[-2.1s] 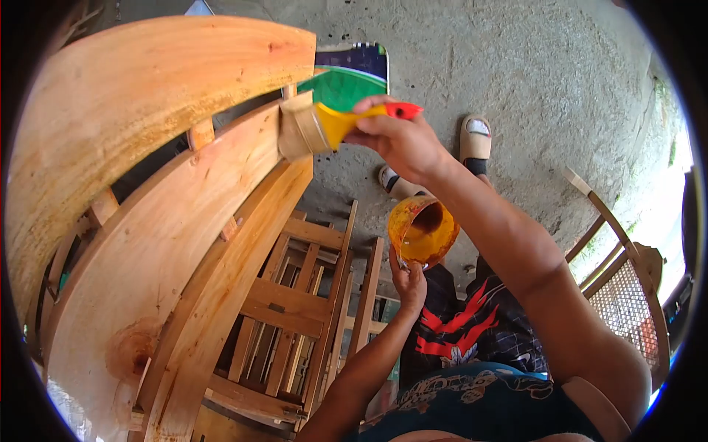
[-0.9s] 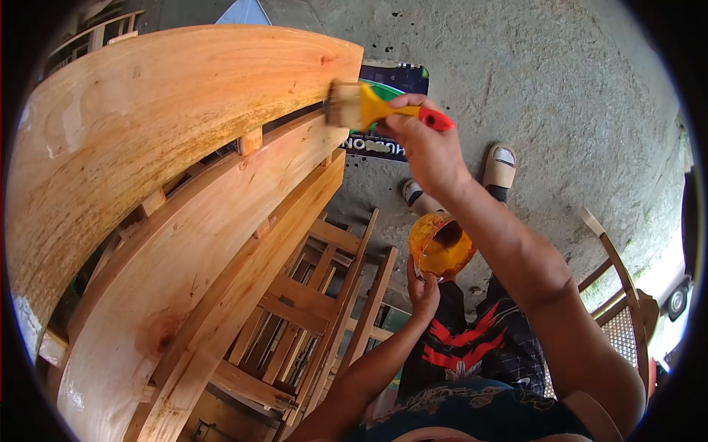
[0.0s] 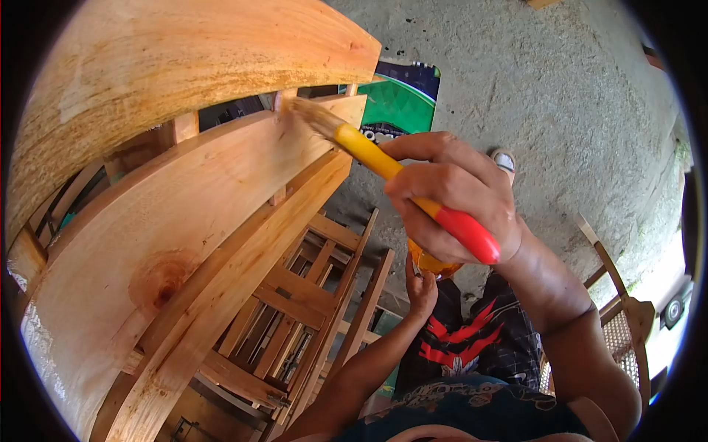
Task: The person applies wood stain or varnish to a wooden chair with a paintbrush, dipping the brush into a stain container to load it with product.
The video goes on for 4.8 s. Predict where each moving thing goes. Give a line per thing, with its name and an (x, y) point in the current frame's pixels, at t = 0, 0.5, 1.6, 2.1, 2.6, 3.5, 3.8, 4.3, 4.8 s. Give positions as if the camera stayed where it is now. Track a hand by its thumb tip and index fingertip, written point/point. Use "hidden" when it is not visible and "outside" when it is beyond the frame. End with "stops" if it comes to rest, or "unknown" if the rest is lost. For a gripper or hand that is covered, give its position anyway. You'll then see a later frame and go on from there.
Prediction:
paintbrush with yellow and red handle: (371, 156) (335, 173) (370, 93) (407, 159) (368, 219) (410, 159) (434, 252) (426, 239) (455, 220)
yellow plastic stain container: (431, 261) hidden (441, 244) (439, 245) (433, 244) (427, 248) (427, 235) (437, 225) (421, 233)
left hand: (432, 267)/(410, 250) (432, 272)/(414, 253) (430, 269)/(411, 252) (429, 269)/(408, 253) (428, 270)/(407, 251) (417, 270)/(404, 252) (420, 260)/(405, 247) (423, 258)/(404, 239) (415, 264)/(406, 247)
right hand: (400, 202)/(396, 185) (374, 224)/(371, 210) (399, 77)/(388, 70) (434, 161)/(428, 150) (401, 224)/(394, 206) (431, 197)/(426, 179) (467, 272)/(456, 256) (437, 268)/(439, 256) (474, 240)/(467, 223)

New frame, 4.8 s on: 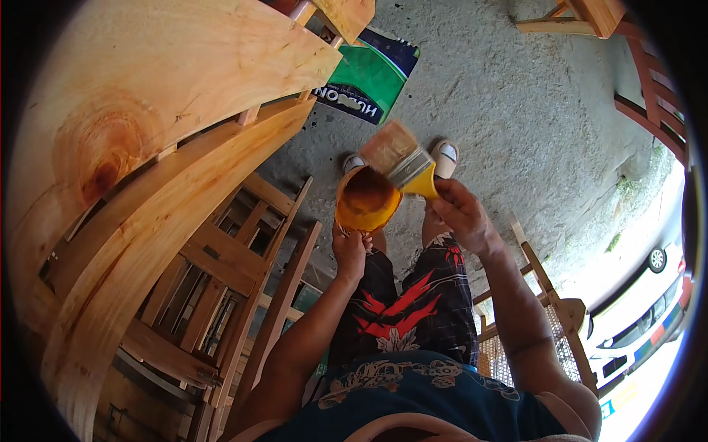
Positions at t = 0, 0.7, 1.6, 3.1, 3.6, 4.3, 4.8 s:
paintbrush with yellow and red handle: (418, 181) (365, 76) (355, 72) (323, 50) (303, 53) hidden hidden
yellow plastic stain container: (367, 199) (371, 214) (371, 214) (302, 270) (284, 278) (289, 280) (285, 273)
left hand: (359, 229)/(349, 211) (355, 240)/(339, 223) (355, 238)/(339, 220) (284, 291)/(283, 283) (274, 309)/(262, 288) (276, 305)/(274, 290) (268, 297)/(269, 281)
right hand: (436, 202)/(429, 187) (368, 98)/(376, 90) (353, 97)/(364, 89) (333, 109)/(353, 84) (302, 132)/(335, 91) unknown

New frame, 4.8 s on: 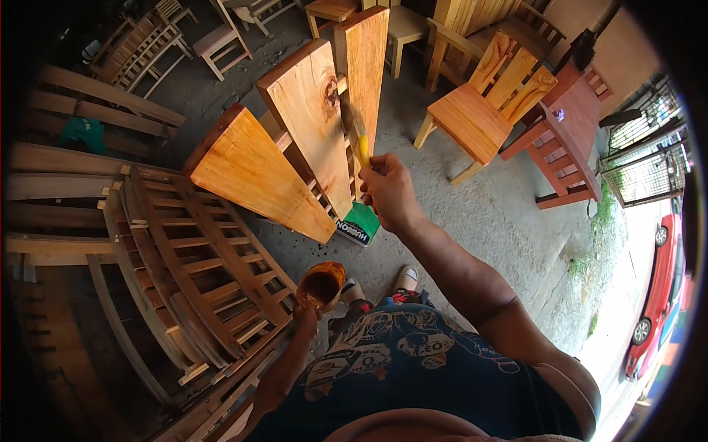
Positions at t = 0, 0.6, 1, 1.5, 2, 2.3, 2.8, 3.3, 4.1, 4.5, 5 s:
paintbrush with yellow and red handle: (361, 145) (372, 160) (396, 144) (381, 78) (361, 75) (362, 69) (467, 46) (423, 76) (366, 150) (399, 91) (355, 177)
left hand: (309, 295)/(307, 295) (309, 292)/(309, 293) (311, 285)/(314, 287) (308, 283)/(309, 285) (307, 287)/(307, 289) (309, 287)/(308, 288) (308, 286)/(311, 290) (312, 288)/(312, 289) (317, 287)/(316, 283) (314, 291)/(314, 287) (318, 295)/(316, 295)
right hand: (361, 175)/(366, 170) (376, 179)/(377, 176) (413, 159)/(401, 147) (380, 135)/(381, 110) (369, 120)/(361, 100) (371, 122)/(364, 101) (494, 66)/(476, 50) (450, 83)/(435, 78) (394, 160)/(382, 146) (418, 122)/(421, 97) (375, 183)/(366, 177)

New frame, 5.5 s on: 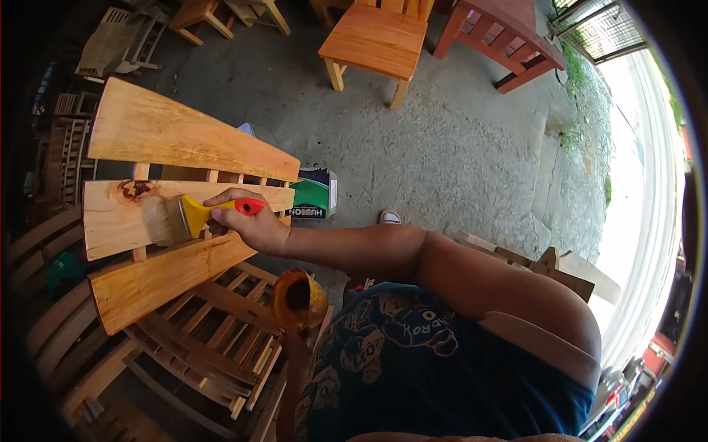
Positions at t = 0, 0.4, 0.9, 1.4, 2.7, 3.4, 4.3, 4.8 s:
paintbrush with yellow and red handle: (199, 213) (278, 210) (188, 266) (107, 198) (225, 338) (211, 374) (262, 331) (218, 341)
yellow plastic stain container: (299, 299) (304, 294) (284, 313) (288, 315) (276, 327) (273, 327) (274, 318) (267, 329)
left hand: (298, 326)/(301, 327) (298, 322)/(297, 326) (286, 333)/(286, 330) (292, 333)/(296, 330) (283, 342)/(282, 339) (278, 344)/(273, 335) (283, 340)/(276, 330) (274, 347)/(272, 339)
right hand: (215, 214)/(207, 207) (279, 211)/(283, 211) (210, 271)/(203, 256) (113, 182)/(115, 174) (244, 344)/(230, 346) (217, 380)/(209, 372) (259, 323)/(260, 319) (235, 346)/(223, 351)

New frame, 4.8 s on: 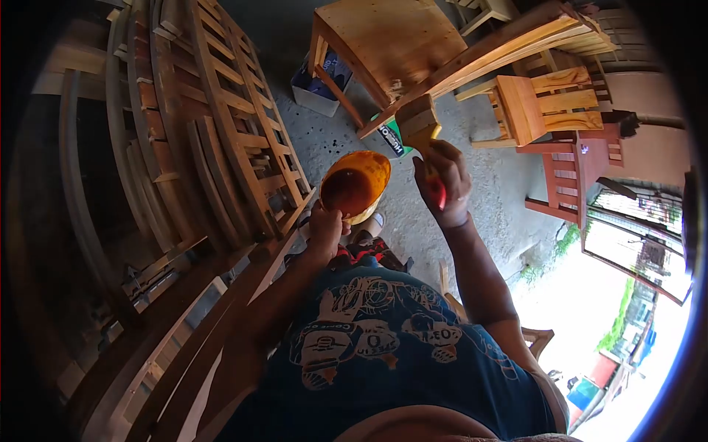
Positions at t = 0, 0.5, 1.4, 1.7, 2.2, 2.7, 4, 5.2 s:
paintbrush with yellow and red handle: (423, 137) (462, 111) (384, 132) (438, 99) (634, 98) (547, 64) (386, 129) (360, 123)
yellow plastic stain container: (354, 186) (337, 195) (339, 204) (342, 201) (348, 202) (344, 202) (337, 213) (337, 219)
left hand: (340, 211)/(338, 201) (322, 220)/(325, 212) (322, 230)/(323, 218) (327, 228)/(329, 216) (332, 227)/(335, 219) (330, 230)/(330, 219) (324, 236)/(323, 229) (325, 240)/(322, 233)
right hand: (417, 162)/(430, 152) (444, 126)/(450, 119) (380, 155)/(377, 150) (435, 123)/(435, 115) (618, 105)/(641, 105) (522, 107)/(530, 101) (370, 156)/(372, 151) (353, 146)/(352, 139)

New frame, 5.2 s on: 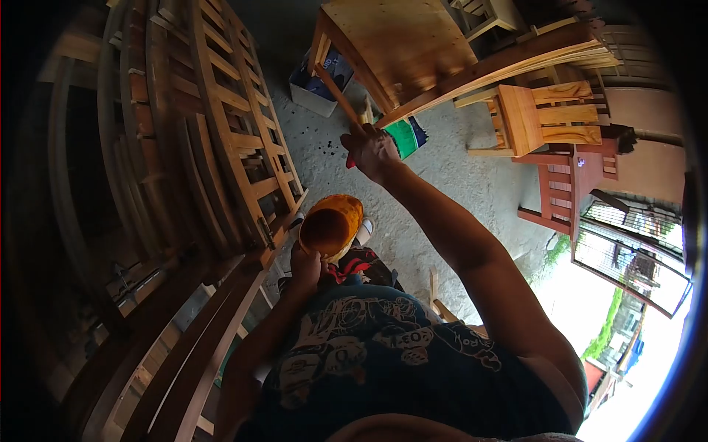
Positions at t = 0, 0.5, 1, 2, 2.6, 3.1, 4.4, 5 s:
paintbrush with yellow and red handle: (361, 129) (424, 116) hidden (516, 229) (536, 257) (573, 201) (581, 139) (579, 117)
yellow plastic stain container: (331, 227) (343, 220) (357, 214) (354, 217) (435, 221) (461, 199) (516, 150) (524, 133)
left hand: (318, 249)/(314, 241) (326, 241)/(329, 236) (337, 235)/(338, 237) (336, 247)/(321, 230) (421, 227)/(417, 229) (452, 208)/(447, 209) (514, 164)/(511, 164) (522, 144)/(519, 140)
right hand: (352, 152)/(351, 145) (404, 149)/(404, 137) unknown

